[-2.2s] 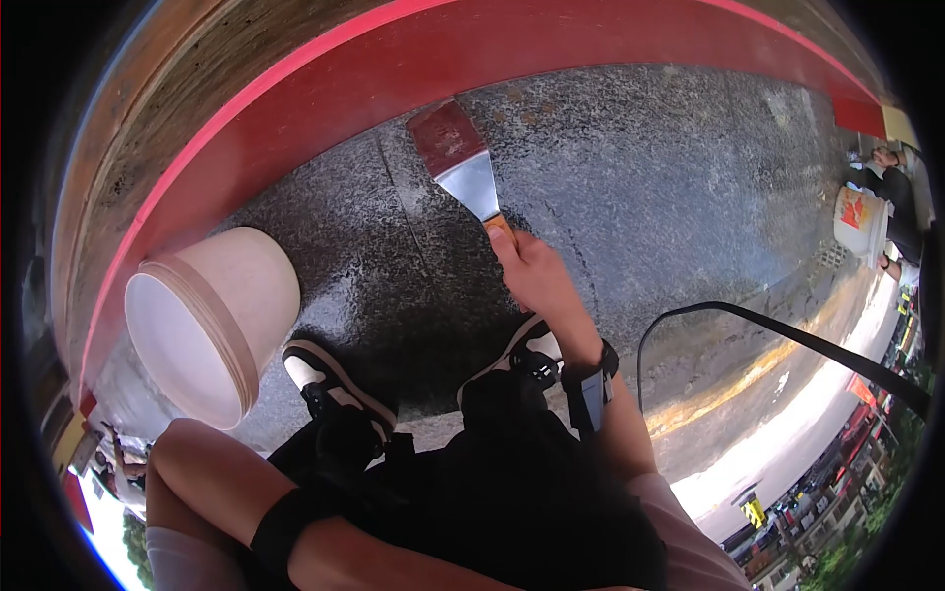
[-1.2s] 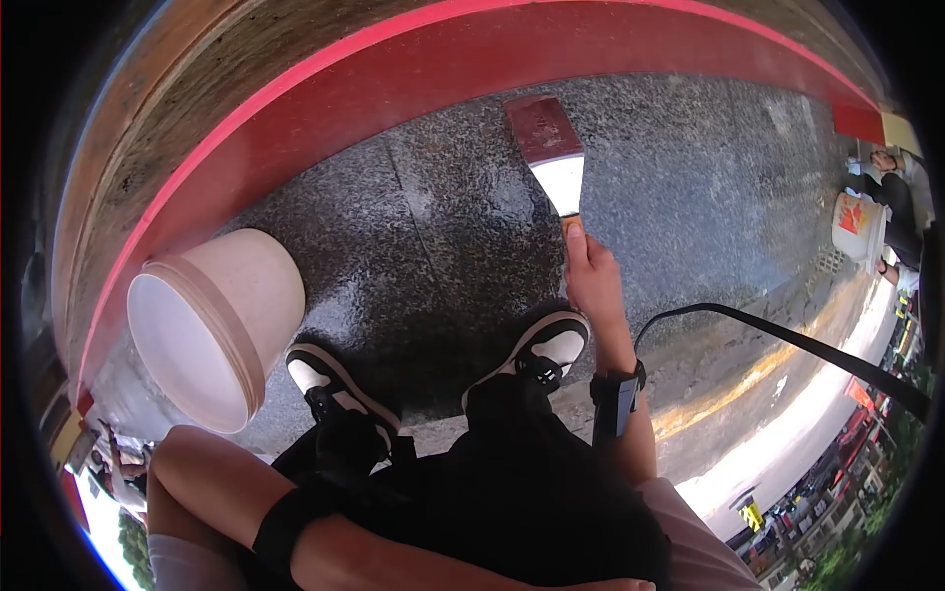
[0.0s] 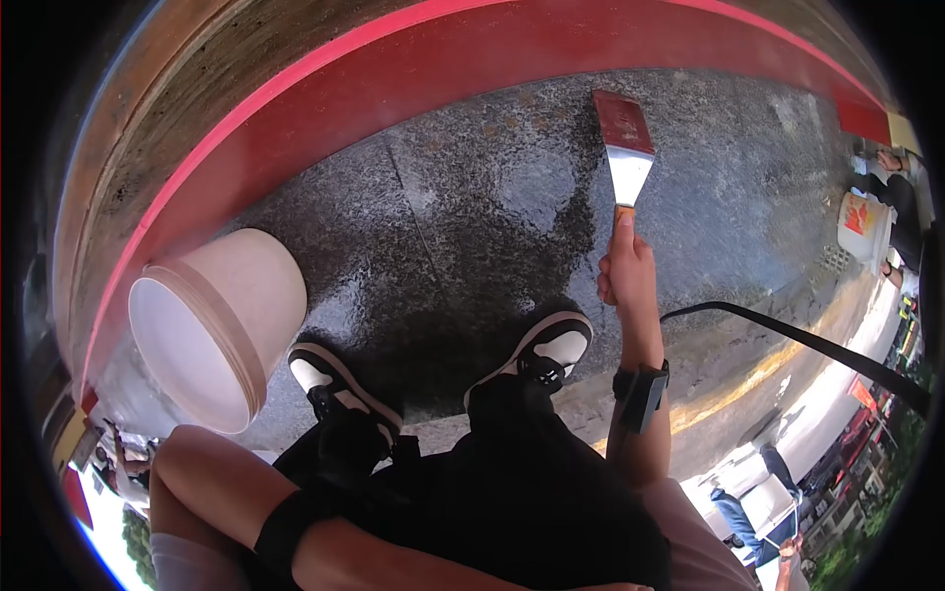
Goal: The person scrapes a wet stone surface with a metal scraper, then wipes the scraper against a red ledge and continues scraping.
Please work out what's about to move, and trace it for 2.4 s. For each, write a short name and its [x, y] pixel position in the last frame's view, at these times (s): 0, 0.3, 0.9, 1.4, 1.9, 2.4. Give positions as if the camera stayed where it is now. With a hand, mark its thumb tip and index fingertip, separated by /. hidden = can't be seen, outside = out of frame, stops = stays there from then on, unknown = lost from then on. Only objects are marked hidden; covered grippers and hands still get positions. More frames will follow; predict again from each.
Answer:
metal scraper with wooden handle: [628, 165] [623, 153] [621, 147] [620, 165] [590, 192] [666, 266]
right hand: [626, 214]/[608, 252] [626, 204]/[609, 242] [628, 199]/[611, 236] [621, 215]/[603, 249] [598, 250]/[590, 280] [653, 310]/[634, 333]

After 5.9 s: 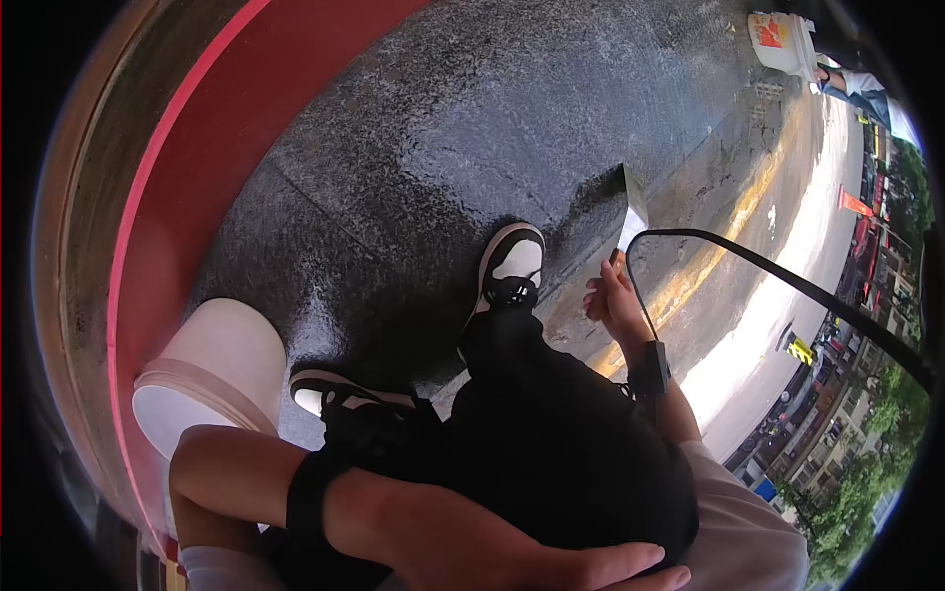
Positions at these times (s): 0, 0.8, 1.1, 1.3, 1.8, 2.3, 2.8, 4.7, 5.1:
metal scraper with wooden handle: [632, 220] [642, 236] [644, 233] [643, 236] [649, 244] [651, 243] [646, 239] [644, 219] [640, 215]
left hand: outside outside/[687, 589] outside/[692, 578] outside/[687, 574] outside/[687, 579] outside/[698, 571] outside/[702, 571] [690, 584]/outside [720, 562]/outside
right hand: [608, 259]/[598, 268] [630, 259]/[611, 281] [630, 253]/[606, 276] [634, 261]/[611, 285] [633, 267]/[613, 290] [638, 269]/[618, 289] [632, 263]/[609, 282] [635, 251]/[615, 281] [631, 249]/[613, 274]

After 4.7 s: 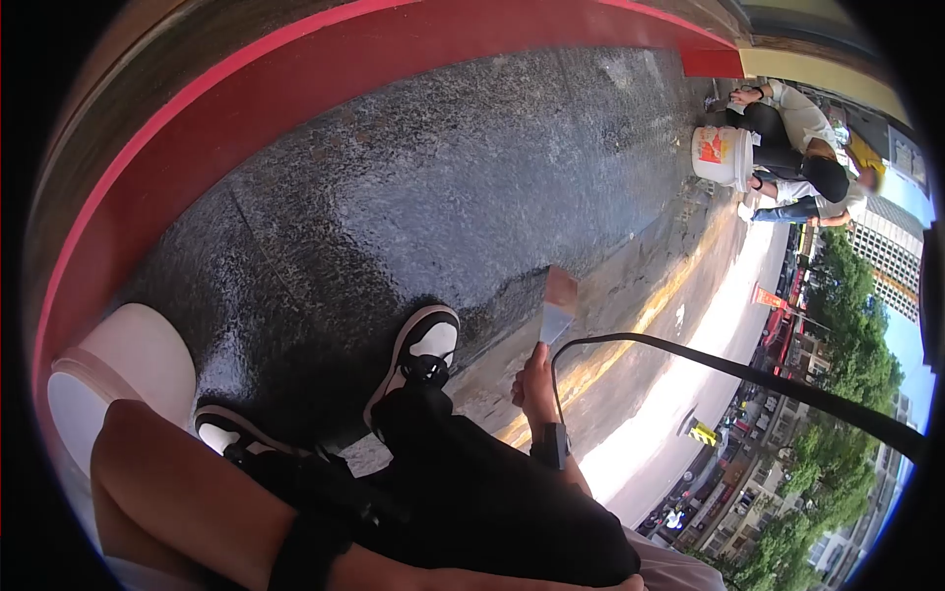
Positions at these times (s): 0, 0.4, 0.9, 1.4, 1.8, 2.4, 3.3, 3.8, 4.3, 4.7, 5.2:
metal scraper with wooden handle: [557, 315] [553, 311] [547, 303] [550, 305] [556, 295] [577, 301] [585, 303] [579, 311] [583, 304] [584, 307] [579, 311]
left hand: [625, 585]/outside [642, 581]/outside outside/[631, 563] outside outside/[643, 564] outside/[642, 575] [584, 588]/[653, 566] [569, 549]/[641, 570] [584, 562]/[641, 585] [583, 569]/[641, 588] [588, 557]/[650, 579]
right hand: [544, 343]/[522, 368] [541, 340]/[521, 362] [534, 329]/[518, 358] [538, 330]/[520, 359] [543, 316]/[523, 342] [565, 318]/[542, 334] [575, 321]/[554, 341] [568, 330]/[551, 353] stops

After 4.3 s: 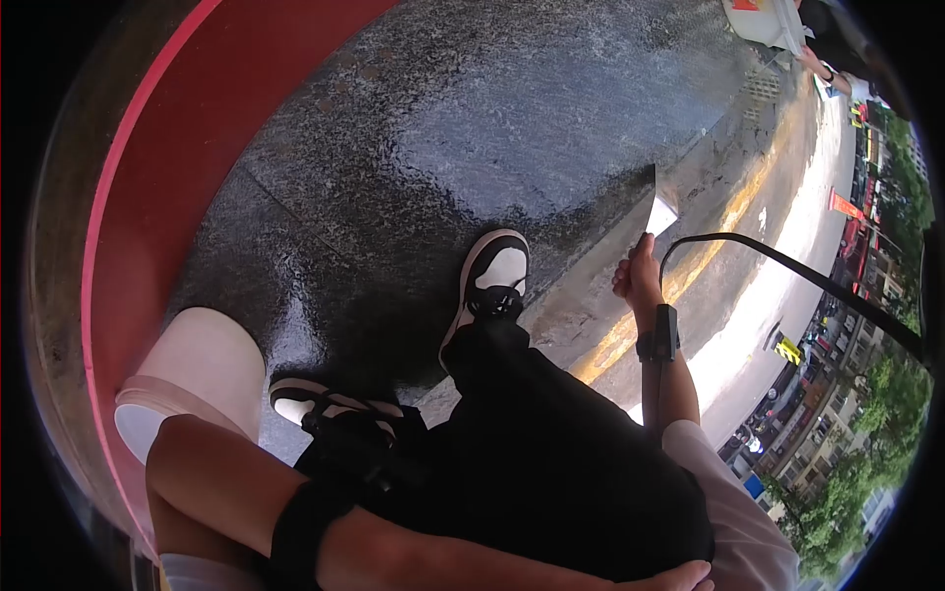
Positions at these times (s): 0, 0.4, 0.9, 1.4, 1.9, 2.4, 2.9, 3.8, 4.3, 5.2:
metal scraper with wooden handle: [661, 211] [663, 215] [659, 220] [659, 212] [651, 230] [645, 230] [640, 229] [622, 228] [621, 221] [633, 208]
left hand: [640, 576]/outside outside [648, 565]/[710, 590] outside/[712, 589] [641, 590]/[709, 574] [636, 567]/[699, 580] [600, 556]/outside [641, 454]/outside [522, 588]/outside [616, 581]/outside
right hand: [650, 235]/[631, 259] [654, 238]/[635, 263] [650, 241]/[630, 266] [647, 235]/[628, 259] [637, 252]/[618, 278] [630, 251]/[614, 278] [629, 254]/[610, 273] [613, 259]/[596, 292] [610, 251]/[589, 283] [619, 236]/[597, 259]

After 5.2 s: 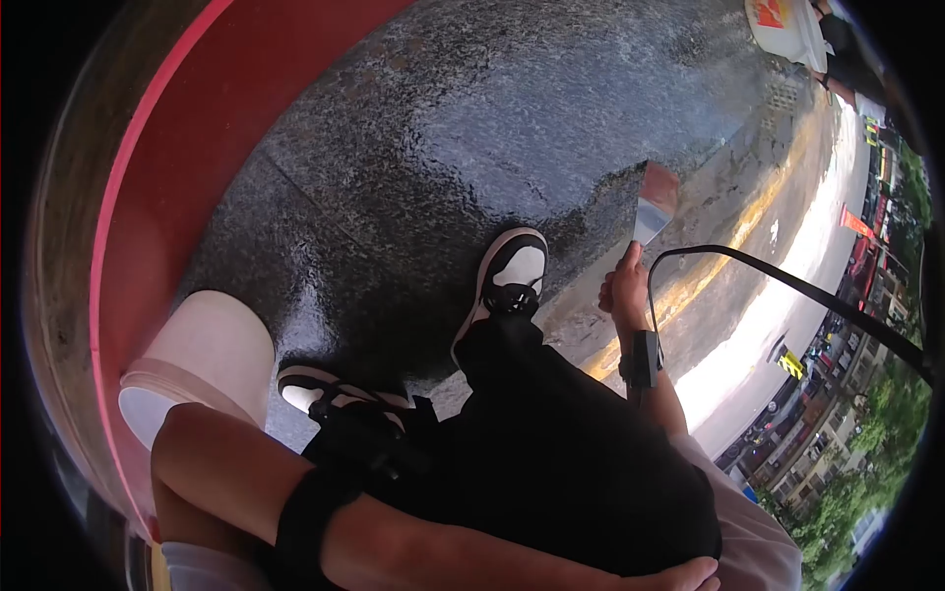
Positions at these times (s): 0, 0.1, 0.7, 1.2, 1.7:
metal scraper with wooden handle: [651, 214] [649, 216] [654, 219] [658, 196] [657, 204]
left hand: [631, 578]/outside [645, 541]/outside [641, 514]/[684, 581] [645, 511]/[690, 575] [664, 531]/outside
right hand: [637, 241]/[614, 263] [636, 241]/[614, 266] [641, 249]/[638, 260] [652, 225]/[636, 259] [649, 234]/[633, 269]

